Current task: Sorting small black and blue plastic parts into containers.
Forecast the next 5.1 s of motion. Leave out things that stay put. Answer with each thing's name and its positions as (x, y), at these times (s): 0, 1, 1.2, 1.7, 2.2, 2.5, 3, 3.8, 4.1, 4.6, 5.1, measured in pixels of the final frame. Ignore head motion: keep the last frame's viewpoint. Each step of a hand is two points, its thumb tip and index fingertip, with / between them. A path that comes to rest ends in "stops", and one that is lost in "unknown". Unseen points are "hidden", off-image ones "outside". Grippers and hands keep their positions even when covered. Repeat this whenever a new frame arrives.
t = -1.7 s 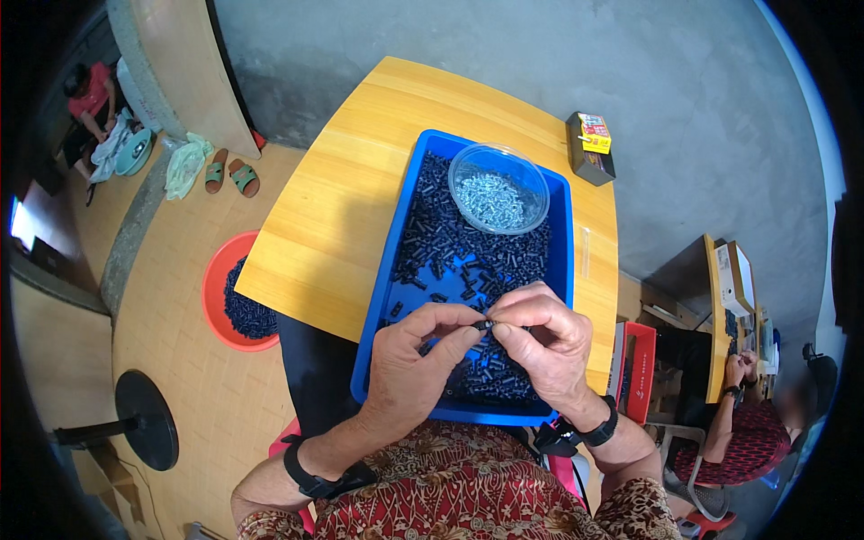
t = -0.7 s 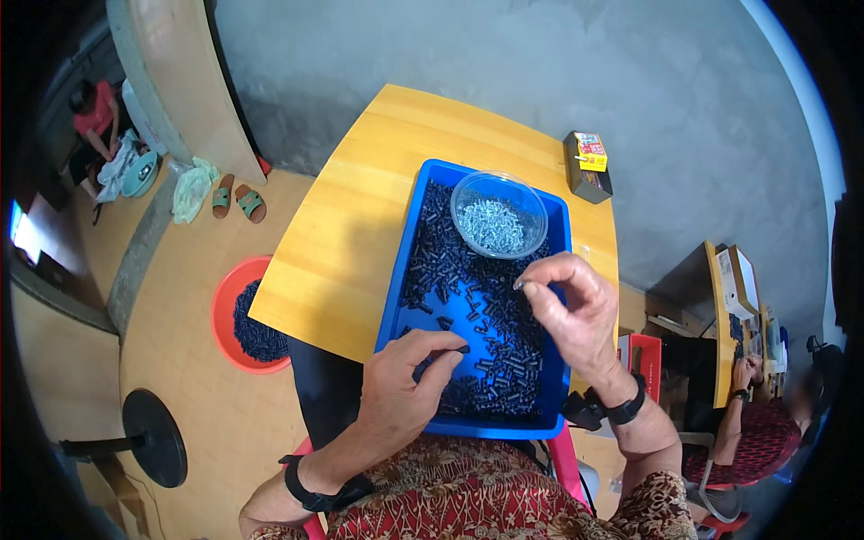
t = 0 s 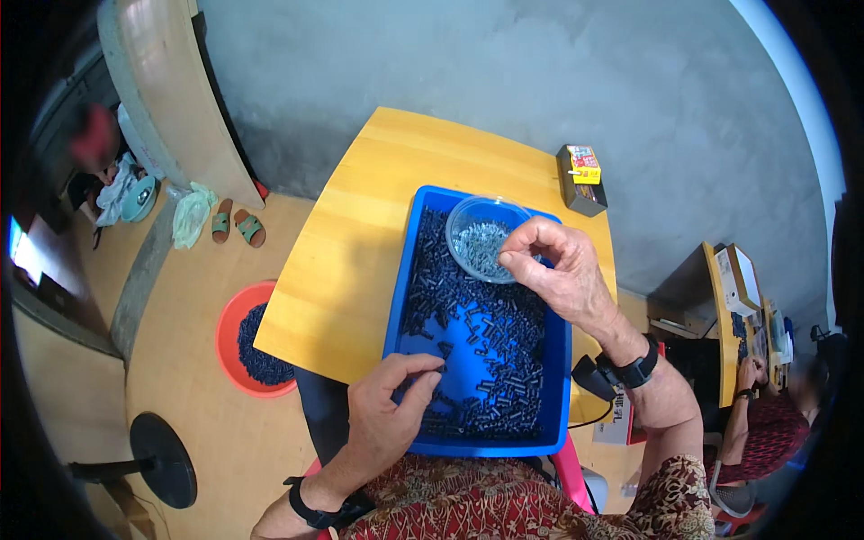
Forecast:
small black plastic sleeve: (440, 369) (394, 364) (368, 360) (357, 340) (359, 345) (370, 349) (371, 353) (397, 359) (400, 356) (405, 358) (407, 352)
left hand: (434, 376)/(434, 364) (387, 368)/(388, 355) (365, 360)/(364, 350) (357, 347)/(352, 342) (357, 351)/(357, 349) (364, 353)/(362, 349) (367, 359)/(368, 346) (395, 365)/(396, 355) (397, 363)/(397, 353) (399, 366)/(401, 353) (403, 359)/(406, 348)
right hand: (507, 260)/(511, 261) (655, 277)/(652, 282) (636, 330)/(635, 331) (584, 344)/(583, 345) (590, 337)/(589, 335) (636, 331)/(632, 329) (530, 243)/(526, 232) (498, 248)/(490, 243) (488, 261)/(479, 247) (500, 249)/(492, 240) (484, 326)/(480, 313)

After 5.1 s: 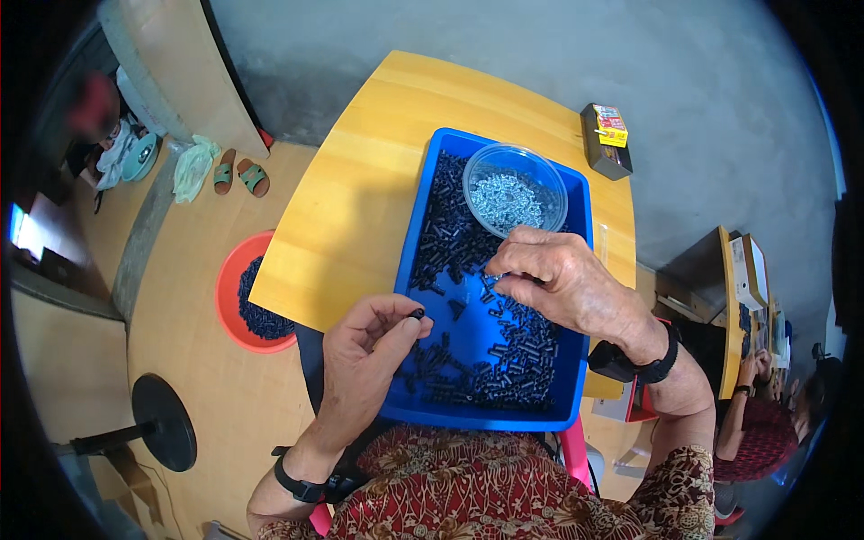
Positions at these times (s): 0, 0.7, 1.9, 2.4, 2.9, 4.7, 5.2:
small black plastic sleeve: (417, 313) (414, 313) (420, 326) (459, 330) (484, 330) (486, 338) (486, 327)
left hand: (413, 321)/(416, 309) (411, 322)/(414, 307) (416, 337)/(417, 318) (456, 340)/(458, 322) (480, 340)/(482, 326) (482, 341)/(489, 333) (480, 330)/(488, 324)
right hand: (503, 288)/(499, 273) (531, 213)/(531, 206) (476, 302)/(475, 298) (500, 324)/(492, 313) (508, 326)/(502, 317) (491, 352)/(498, 335) (491, 344)/(499, 326)

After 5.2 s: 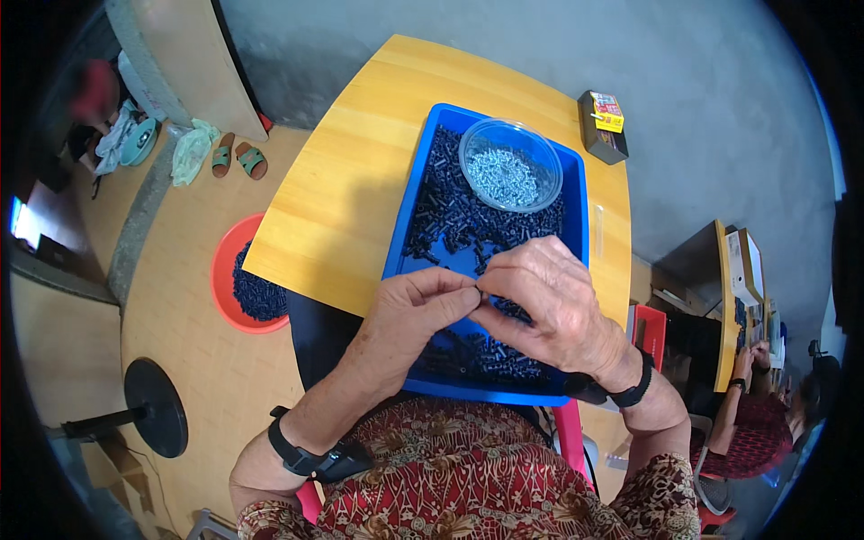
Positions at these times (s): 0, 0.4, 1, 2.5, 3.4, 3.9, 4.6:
small black plastic sleeve: (481, 292) (480, 282) (497, 266) (477, 282) (477, 276) (489, 287) (502, 294)
tiny silver metal pin: hidden hidden hidden (486, 296) (486, 290) (513, 283) (515, 287)
left hand: (474, 294)/(482, 290) (475, 287)/(483, 283) (493, 266)/(500, 263) (473, 288)/(474, 283) (476, 292)/(475, 273) (483, 297)/(486, 283) (493, 307)/(496, 294)
right hand: (485, 309)/(494, 287) (489, 296)/(494, 277) (503, 280)/(509, 265) (495, 309)/(501, 295) (493, 306)/(500, 291) (519, 296)/(524, 283) (524, 298)/(526, 288)

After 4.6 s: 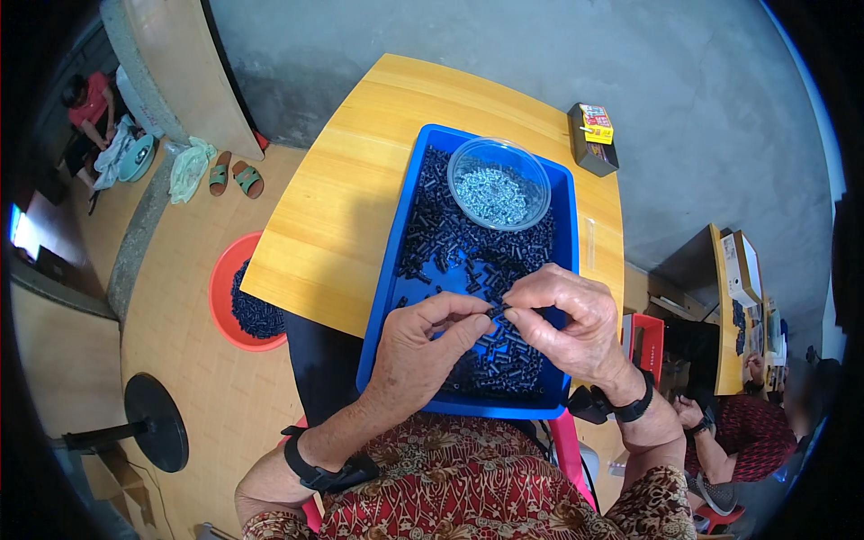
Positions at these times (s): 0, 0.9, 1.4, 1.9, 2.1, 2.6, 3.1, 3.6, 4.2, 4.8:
small black plastic sleeve: (493, 312) (498, 316) (505, 308) (511, 309) (508, 306) (510, 309) (507, 311) (505, 311) (505, 317) (485, 306)
left hand: (483, 324)/(486, 311) (490, 325)/(496, 318) (496, 313)/(501, 307) (501, 313)/(508, 312) (501, 314)/(510, 311) (499, 311)/(508, 315) (496, 304)/(505, 309) (502, 319)/(507, 318) (501, 320)/(508, 322) (479, 310)/(485, 306)
right hand: (514, 315)/(515, 306) (505, 334)/(509, 310) (499, 329)/(511, 296) (501, 328)/(517, 297) (500, 327)/(516, 294) (506, 324)/(521, 298) (504, 329)/(517, 299) (502, 325)/(515, 303) stops

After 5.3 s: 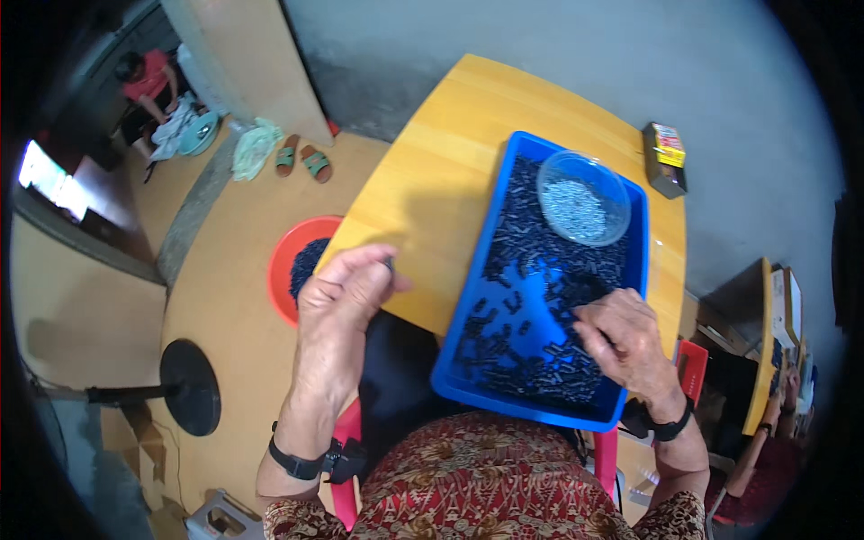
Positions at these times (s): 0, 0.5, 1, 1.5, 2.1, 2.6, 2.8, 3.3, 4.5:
small black plastic sleeve: hidden hidden hidden hidden (564, 319) (563, 329) (563, 329) (565, 332) (500, 304)
left hand: (375, 270)/(385, 251) (270, 278)/(274, 273) (307, 242)/(312, 229) (506, 331)/(514, 323) (535, 330)/(536, 321) (555, 332)/(557, 327) (556, 331)/(560, 326) (559, 329)/(562, 326) (498, 310)/(499, 303)
right hand: (581, 328)/(584, 319) (583, 332)/(585, 327) (581, 333)/(586, 325) (566, 319)/(571, 310) (571, 328)/(575, 315) (568, 342)/(577, 326) (565, 343)/(576, 325) (565, 346)/(576, 324) (554, 291)/(552, 289)

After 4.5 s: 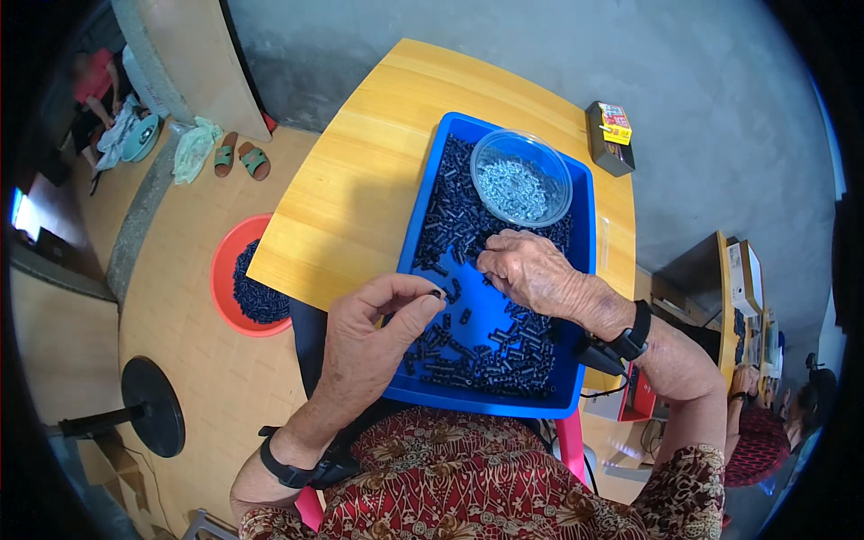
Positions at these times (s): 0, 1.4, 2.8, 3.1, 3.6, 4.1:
small black plastic sleeve: (437, 294) (487, 310) (502, 318) (505, 322) (506, 321) (502, 316)
left hand: (435, 301)/(437, 294) (483, 320)/(484, 310) (500, 328)/(499, 318) (500, 329)/(501, 319) (501, 323)/(506, 316) (497, 321)/(502, 314)
right hand: (498, 277)/(496, 274) (518, 310)/(517, 302) (522, 324)/(528, 311) (514, 338)/(520, 319) (510, 338)/(519, 317) (503, 335)/(515, 310)

